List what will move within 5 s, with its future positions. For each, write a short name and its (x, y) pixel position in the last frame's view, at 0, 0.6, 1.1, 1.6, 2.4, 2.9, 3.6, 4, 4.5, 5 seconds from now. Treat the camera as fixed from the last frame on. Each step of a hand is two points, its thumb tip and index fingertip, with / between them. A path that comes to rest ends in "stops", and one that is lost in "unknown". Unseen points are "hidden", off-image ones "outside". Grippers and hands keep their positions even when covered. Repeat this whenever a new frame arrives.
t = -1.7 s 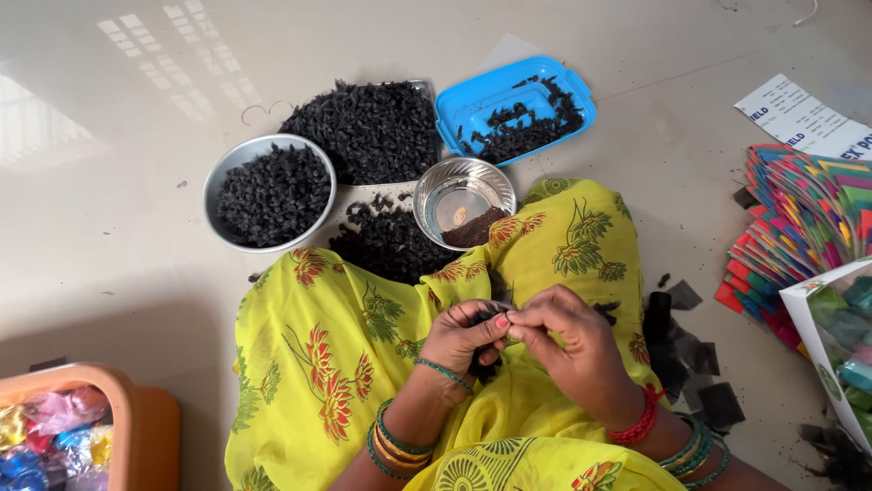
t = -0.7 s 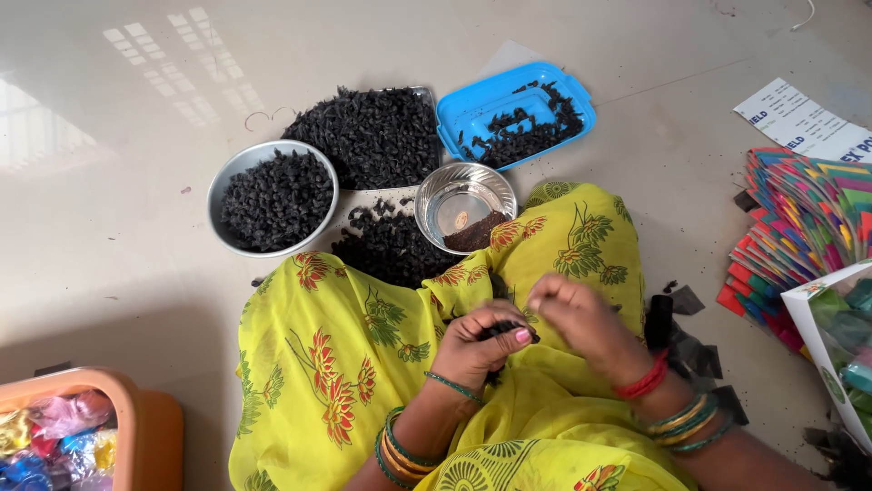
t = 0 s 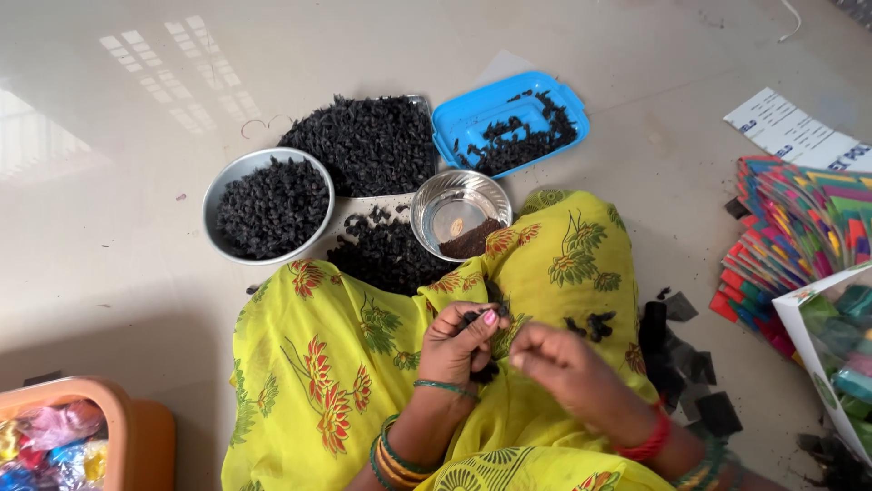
bunch of tied black fabric petals: (481, 338) (476, 337) (478, 340) (469, 335) (472, 340) (467, 339) (470, 340) (464, 338) (463, 340) (472, 330)
small black fabric petal: hidden hidden hidden hidden hidden hidden hidden hidden (770, 225) (497, 312)
left hand: (489, 316)/(486, 312) (495, 328)/(492, 320) (497, 334)/(485, 325) (478, 319)/(478, 314) (492, 339)/(483, 327) (474, 322)/(472, 318) (501, 353)/(500, 344) (478, 321)/(477, 320) (472, 312)/(469, 307) (494, 321)/(493, 311)
right hand: (515, 359)/(515, 364) (587, 302)/(569, 277) (515, 353)/(513, 270) (565, 359)/(548, 324) (509, 369)/(506, 276) (547, 375)/(501, 321) (674, 294)/(665, 283) (617, 281)/(621, 279) (761, 238)/(767, 228) (518, 315)/(511, 311)

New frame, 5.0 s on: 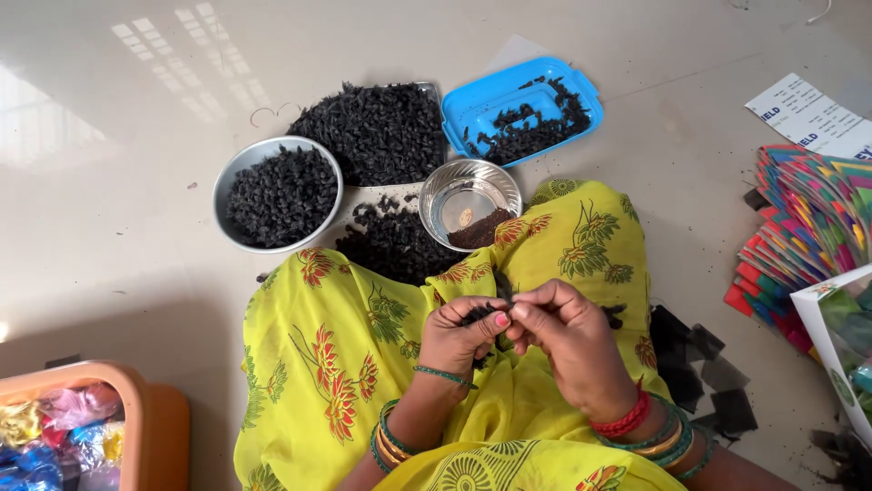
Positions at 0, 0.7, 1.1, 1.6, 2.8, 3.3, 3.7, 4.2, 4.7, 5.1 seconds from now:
bunch of tied black fabric petals: (480, 325) (473, 332) (469, 326) (486, 332) (471, 340) (477, 335) (473, 339) (467, 335) (479, 338) (462, 334)
left hand: (502, 316)/(501, 306) (499, 322)/(496, 316) (494, 314)/(486, 313) (512, 332)/(510, 327) (494, 337)/(489, 321) (505, 336)/(496, 328) (485, 321)/(486, 312) (471, 319)/(472, 303) (492, 321)/(484, 310) (474, 306)/(480, 298)
right hand: (526, 311)/(519, 306) (532, 324)/(520, 294) (542, 317)/(540, 322) (539, 286)/(539, 292) (612, 320)/(585, 288) (530, 377)/(514, 294) (549, 369)/(515, 325) (613, 427)/(559, 436) (544, 379)/(507, 327) (687, 289)/(673, 299)

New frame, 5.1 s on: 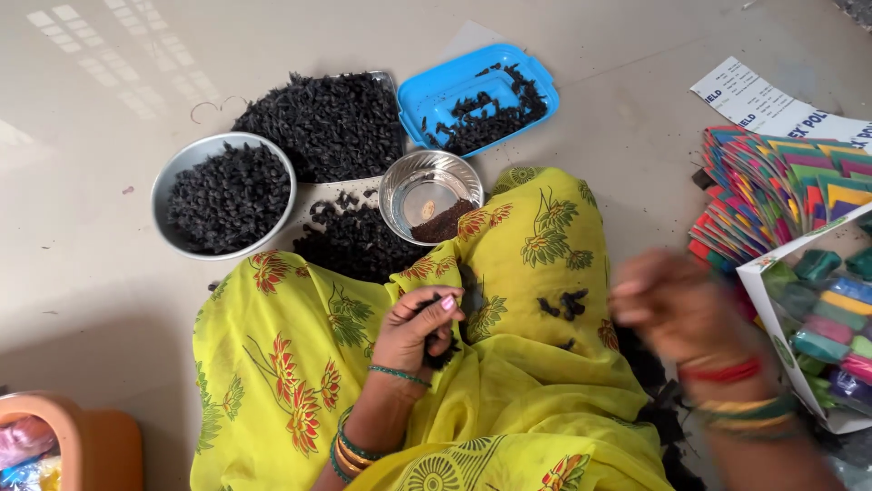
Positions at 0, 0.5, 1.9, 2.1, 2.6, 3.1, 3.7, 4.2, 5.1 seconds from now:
bunch of tied black fabric petals: (436, 331) (469, 336) (457, 327) (459, 324) (468, 326) (468, 329) (453, 334) stops
left hand: (447, 302)/(453, 294) (499, 343)/(496, 339) (480, 319)/(480, 313) (487, 326)/(482, 321) (489, 322)/(485, 317) (492, 320)/(489, 318) (470, 317)/(460, 310) (466, 318)/(455, 310) (459, 317)/(450, 306)
right hand: (655, 276)/(642, 287) (715, 285)/(698, 275) (518, 324)/(506, 290) (536, 317)/(531, 319) (511, 298)/(508, 301) (505, 333)/(502, 334) (570, 347)/(545, 339) (518, 368)/(481, 311) (576, 407)/(548, 416)

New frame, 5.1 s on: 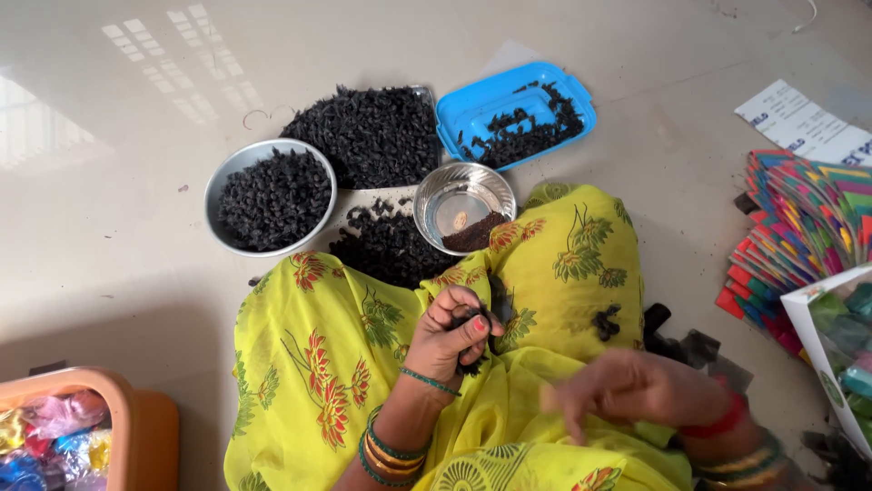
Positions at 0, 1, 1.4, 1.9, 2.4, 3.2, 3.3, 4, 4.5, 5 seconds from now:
bunch of tied black fabric petals: (470, 336) (470, 336) (510, 360) (484, 329) (472, 325) (477, 334) (476, 334) (473, 316) (482, 321) (477, 324)
small black fabric petal: (608, 329) (608, 329) (608, 329) (592, 307) (557, 303) (508, 315) (505, 313) hidden hidden hidden
left hand: (481, 319)/(473, 308) (489, 321)/(491, 314) (534, 372)/(529, 364) (510, 331)/(510, 330) (501, 318)/(501, 315) (496, 322)/(498, 314) (496, 321)/(497, 314) (492, 305)/(492, 302) (511, 323)/(506, 317) (488, 303)/(489, 302)
right hand: (595, 414)/(567, 420) (746, 310)/(721, 309) (683, 305)/(682, 290) (594, 322)/(601, 311) (570, 313)/(565, 306) (518, 329)/(523, 318) (517, 329)/(519, 319) (527, 344)/(525, 347) (537, 293)/(539, 300) (514, 343)/(520, 346)

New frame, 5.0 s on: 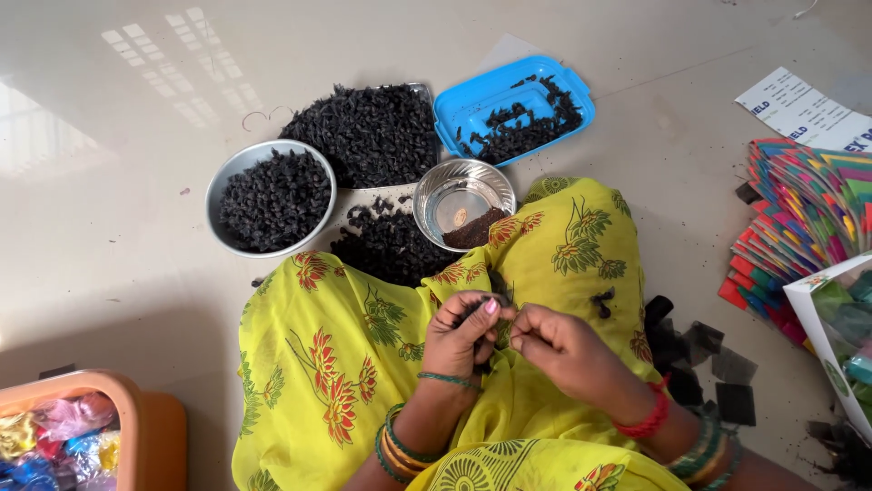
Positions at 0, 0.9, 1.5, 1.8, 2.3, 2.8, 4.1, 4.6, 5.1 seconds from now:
bunch of tied black fabric petals: (477, 326) (471, 342) (469, 338) (456, 327) (466, 328) (472, 330) (487, 342) (486, 337) (475, 339)
left hand: (488, 305)/(489, 303) (490, 330)/(479, 319) (476, 319)/(479, 313) (452, 302)/(455, 297) (486, 310)/(484, 308) (499, 327)/(498, 329) (515, 348)/(514, 344) (506, 338)/(500, 333) (498, 320)/(500, 322)
right hand: (515, 345)/(521, 348) (559, 337)/(545, 263) (550, 363)/(513, 319) (651, 283)/(618, 261) (604, 336)/(579, 253) (615, 331)/(593, 245) (787, 301)/(773, 298) (606, 317)/(619, 310) (603, 304)/(606, 291)

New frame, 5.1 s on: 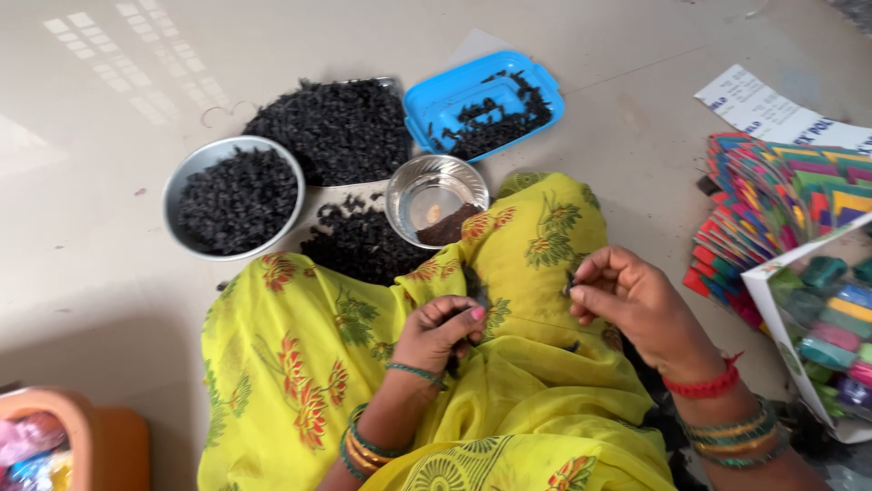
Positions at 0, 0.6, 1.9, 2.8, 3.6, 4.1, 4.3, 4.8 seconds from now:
left hand: (477, 312)/(479, 313) (485, 322)/(485, 315) (485, 313)/(480, 309) (482, 327)/(473, 316) (493, 336)/(490, 327) (465, 313)/(458, 301) (467, 318)/(469, 307) (444, 305)/(438, 300)
right hand: (580, 292)/(582, 279) (518, 321)/(512, 310) (499, 351)/(501, 354) (543, 331)/(525, 254) (520, 337)/(509, 262) (518, 355)/(479, 315) (523, 350)/(487, 312) (595, 351)/(545, 344)

